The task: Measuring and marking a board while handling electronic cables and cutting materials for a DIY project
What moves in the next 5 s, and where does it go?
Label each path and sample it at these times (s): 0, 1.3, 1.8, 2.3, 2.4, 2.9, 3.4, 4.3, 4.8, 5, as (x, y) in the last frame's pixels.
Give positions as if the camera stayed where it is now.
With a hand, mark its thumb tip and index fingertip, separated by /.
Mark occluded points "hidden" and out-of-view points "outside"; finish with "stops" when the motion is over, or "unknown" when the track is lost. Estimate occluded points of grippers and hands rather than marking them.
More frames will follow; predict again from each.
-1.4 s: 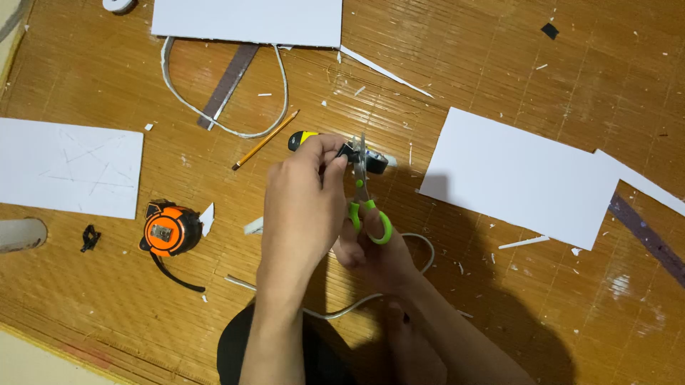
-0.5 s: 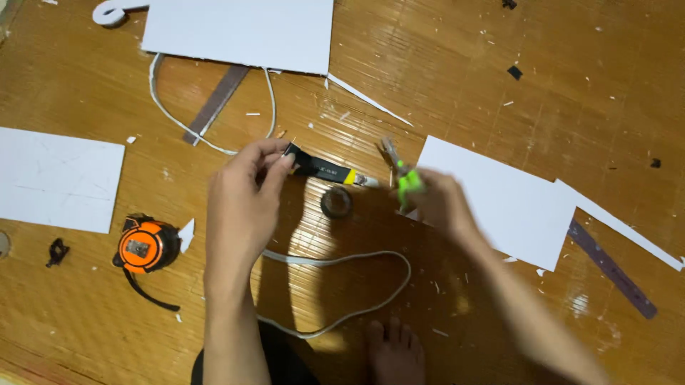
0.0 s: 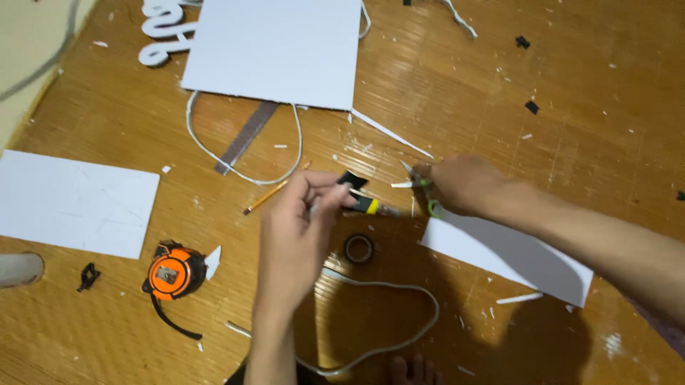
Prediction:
green-handled scissors: (422, 186) (418, 208) stops
white LED strip with black-taped connector: (417, 289) (409, 291) (415, 292) (418, 293) (417, 292) (420, 287) (420, 285) (432, 290) (437, 294) (437, 295)
left hand: (344, 187)/(348, 183) (366, 187)/(365, 182) (380, 192)/(376, 204) (383, 196)/(382, 183) (377, 197)/(383, 174) (389, 191)/(393, 176) (402, 198)/(402, 178) (398, 193)/(397, 183) (413, 198)/(411, 192) (415, 205)/(404, 195)
right hand: (430, 197)/(421, 178) (395, 191)/(386, 189) (411, 194)/(400, 195) (418, 195)/(410, 200) (425, 188)/(415, 195) (425, 180)/(418, 194) (431, 182)/(423, 197) (432, 189)/(423, 163) (426, 184)/(420, 179) (429, 180)/(422, 183)

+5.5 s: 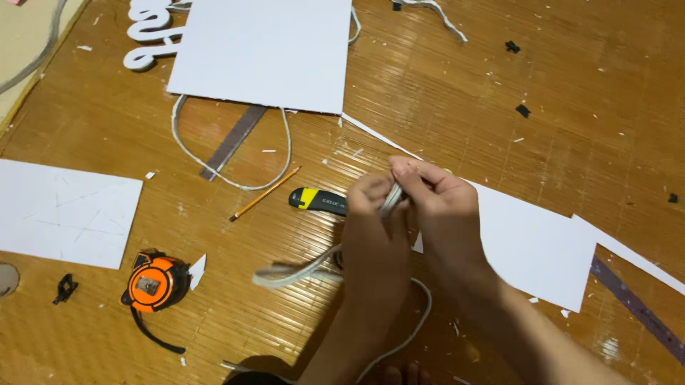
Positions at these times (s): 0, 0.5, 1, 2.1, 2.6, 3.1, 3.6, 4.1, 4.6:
white LED strip with black-taped connector: (424, 291) (457, 287) (478, 304) (527, 318) (506, 338) (451, 336) (449, 271) (331, 162) (340, 156)
left hand: (392, 190)/(383, 175) (419, 199)/(417, 236) (469, 225)/(472, 220) (497, 285)/(489, 301) (501, 242)/(491, 208) (383, 186)/(377, 234) (226, 92)/(245, 102) (190, 19)/(167, 16) outside
right hand: (396, 170)/(386, 167) (441, 173)/(418, 162) (504, 141)/(478, 179) outside (489, 237)/(464, 241) (390, 212)/(385, 251) (435, 149)/(410, 153) (306, 111)/(311, 142) (348, 141)/(331, 149)

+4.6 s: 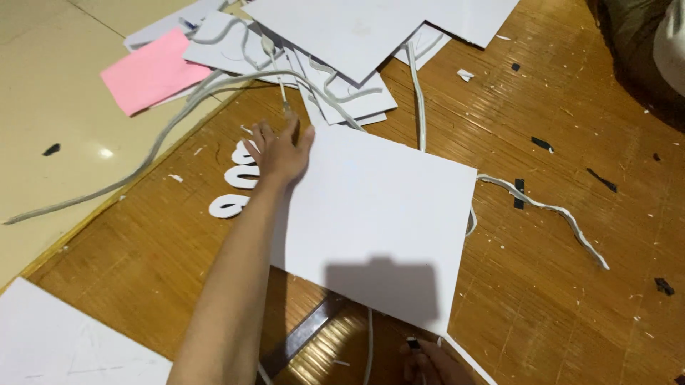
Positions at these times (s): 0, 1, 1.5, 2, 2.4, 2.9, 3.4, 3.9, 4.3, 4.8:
white LED strip with black-taped connector: (417, 358) outside outside outside outside outside outside outside outside outside
white power cord with plug and rectifier: (286, 105) (286, 105) (256, 92) (252, 129) outside hidden outside hidden hidden hidden
left hand: (310, 128)/(297, 116) (329, 152)/(319, 131) (293, 147)/(286, 158) (285, 179)/(294, 180) outside unknown
right hand: (431, 342)/(406, 342) (429, 348)/(417, 348) (441, 376)/(443, 351) (445, 369)/(438, 349) outside outside outside outside outside outside

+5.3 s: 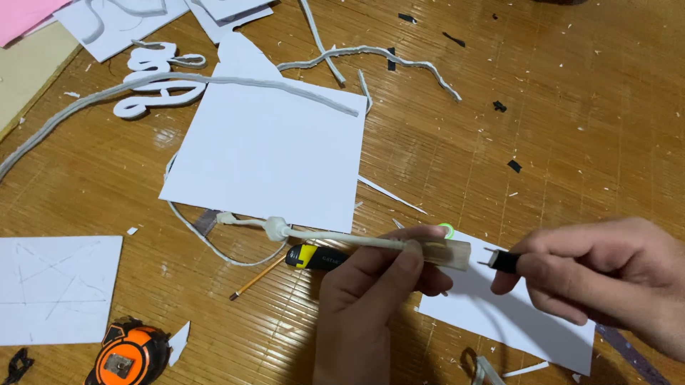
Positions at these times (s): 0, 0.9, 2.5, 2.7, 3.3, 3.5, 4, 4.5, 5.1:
white LED strip with black-taped connector: (507, 263) (489, 273) (623, 355) (524, 326) (455, 330) (464, 369) (544, 278) (578, 254) (610, 272)
white power cord with plug and rectifier: (276, 228) (262, 231) (283, 223) (239, 217) (241, 225) (248, 219) (246, 203) (339, 229) (359, 251)
left hand: (413, 250)/(435, 233) (431, 257)/(447, 240) (428, 247)/(439, 237) (360, 221)/(387, 248) (342, 220)/(359, 210) (233, 213)/(272, 210) (350, 247)/(342, 232) (457, 267)/(455, 267) (498, 308)/(498, 309)
right hand: (523, 256)/(502, 305) (504, 274)/(490, 317) (475, 260)/(461, 306) (521, 276)/(455, 244) unknown

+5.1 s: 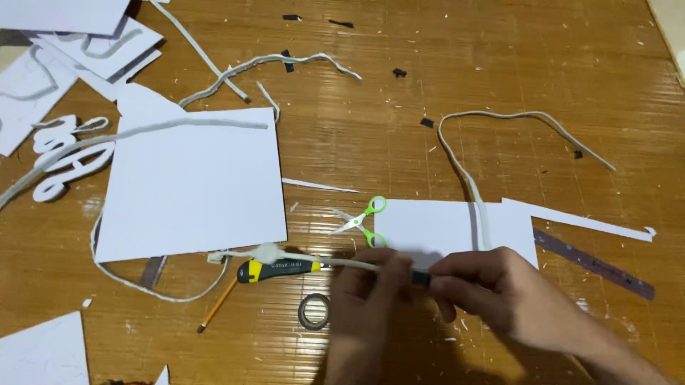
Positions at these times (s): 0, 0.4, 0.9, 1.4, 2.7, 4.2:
white LED strip with black-taped connector: (474, 198) (452, 208) (475, 226) (440, 241) (473, 254) (406, 311)
white power cord with plug and rectifier: (267, 253) (256, 249) (224, 229) (116, 200) (84, 285) (92, 248)
left hand: (400, 259)/(401, 260) (374, 256)/(386, 253) (208, 243)/(247, 242) (80, 274)/(127, 262) (247, 235)/(231, 222) (134, 267)/(120, 273)
right hand: (429, 283)/(437, 310) (465, 226)/(463, 222) (482, 196)/(466, 199) (521, 197)/(510, 186) (470, 236)/(462, 215) (482, 215)/(472, 209)

